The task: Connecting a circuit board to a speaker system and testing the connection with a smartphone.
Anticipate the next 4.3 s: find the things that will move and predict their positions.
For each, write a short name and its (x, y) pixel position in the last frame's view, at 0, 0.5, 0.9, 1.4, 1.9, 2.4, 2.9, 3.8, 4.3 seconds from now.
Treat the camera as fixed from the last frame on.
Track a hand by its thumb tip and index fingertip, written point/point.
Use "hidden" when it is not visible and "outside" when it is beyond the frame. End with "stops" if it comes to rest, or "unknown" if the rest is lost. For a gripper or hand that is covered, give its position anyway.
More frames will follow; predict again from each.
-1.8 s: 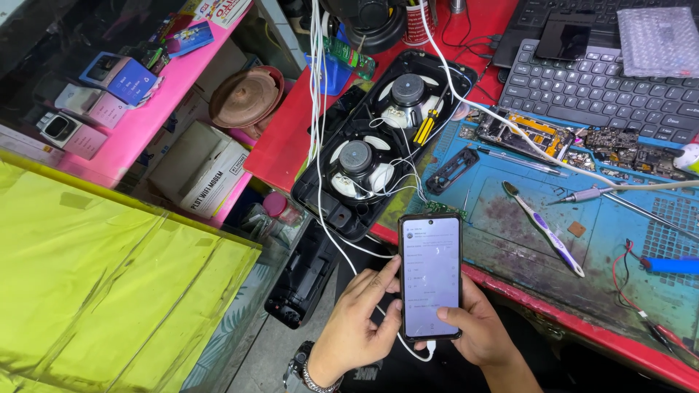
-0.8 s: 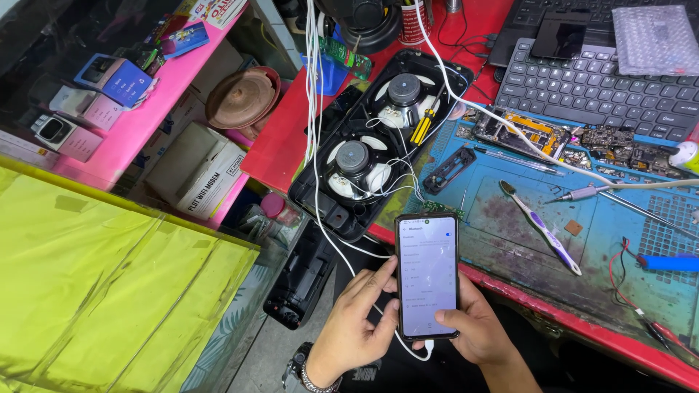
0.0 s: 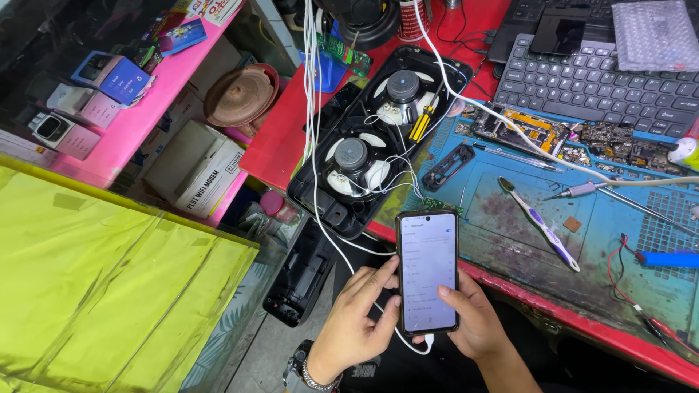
right hand: (440, 290)/(425, 265) (446, 288)/(428, 263) (446, 289)/(428, 264) (441, 309)/(430, 261) (439, 312)/(430, 261) (448, 287)/(428, 261) (445, 290)/(429, 263) (446, 291)/(428, 263) (451, 288)/(431, 261)

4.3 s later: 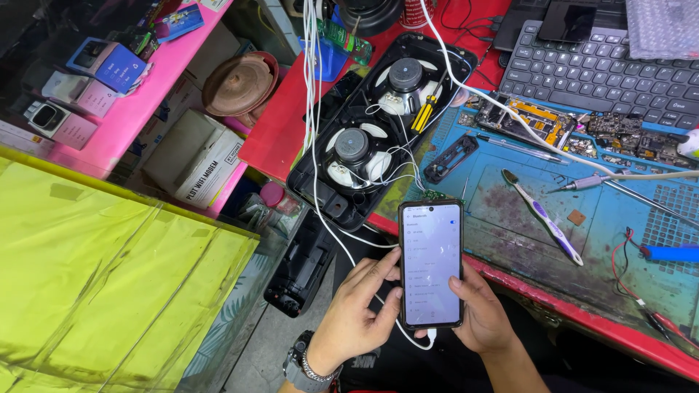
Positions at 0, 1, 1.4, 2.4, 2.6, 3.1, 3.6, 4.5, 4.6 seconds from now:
right hand: (452, 281)/(432, 253) (442, 290)/(431, 255) (447, 277)/(429, 253) (454, 269)/(420, 261) (454, 268)/(420, 258) (464, 263)/(420, 250) stops

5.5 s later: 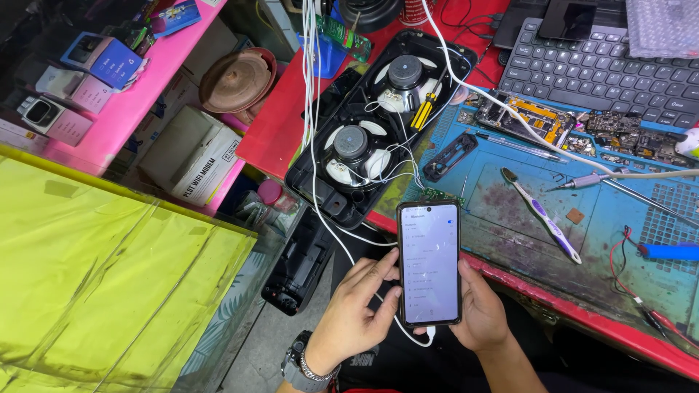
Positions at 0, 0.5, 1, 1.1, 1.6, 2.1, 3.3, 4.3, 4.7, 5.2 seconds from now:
right hand: (462, 262)/(421, 248) (461, 262)/(419, 249) (460, 262)/(419, 250) (460, 262)/(417, 250) (462, 263)/(419, 251) (436, 315)/(425, 253) stops

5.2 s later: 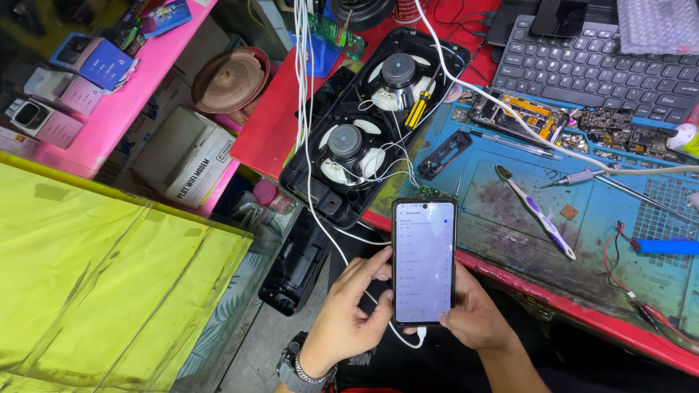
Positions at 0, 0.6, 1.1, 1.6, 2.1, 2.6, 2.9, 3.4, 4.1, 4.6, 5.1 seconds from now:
left hand: (389, 293)/(389, 247) (389, 294)/(390, 247) (392, 293)/(390, 247) (393, 292)/(391, 247) (393, 291)/(393, 247) (401, 305)/(407, 259) (402, 299)/(402, 251) stops
right hand: (432, 314)/(421, 250) (434, 314)/(422, 250) (428, 320)/(414, 254) (432, 317)/(422, 250) (440, 301)/(424, 252) (441, 266)/(421, 257) (459, 259)/(418, 248) (461, 251)/(420, 244) stops

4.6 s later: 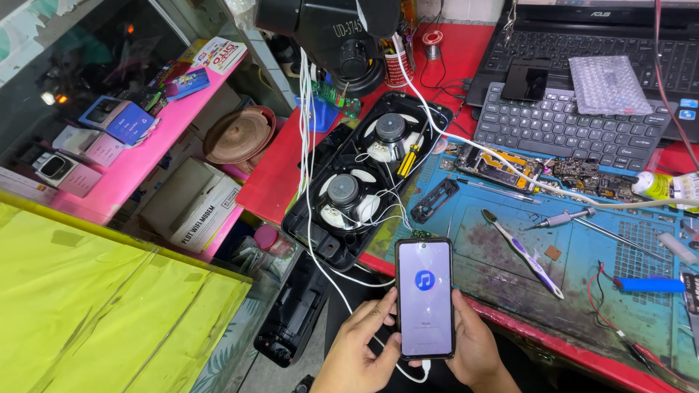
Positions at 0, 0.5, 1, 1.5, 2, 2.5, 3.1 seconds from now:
right hand: (454, 291)/(416, 285) (454, 292)/(415, 285) (453, 292)/(415, 284) (456, 292)/(416, 282) (467, 297)/(426, 283) (461, 296)/(420, 284) (457, 296)/(417, 284)

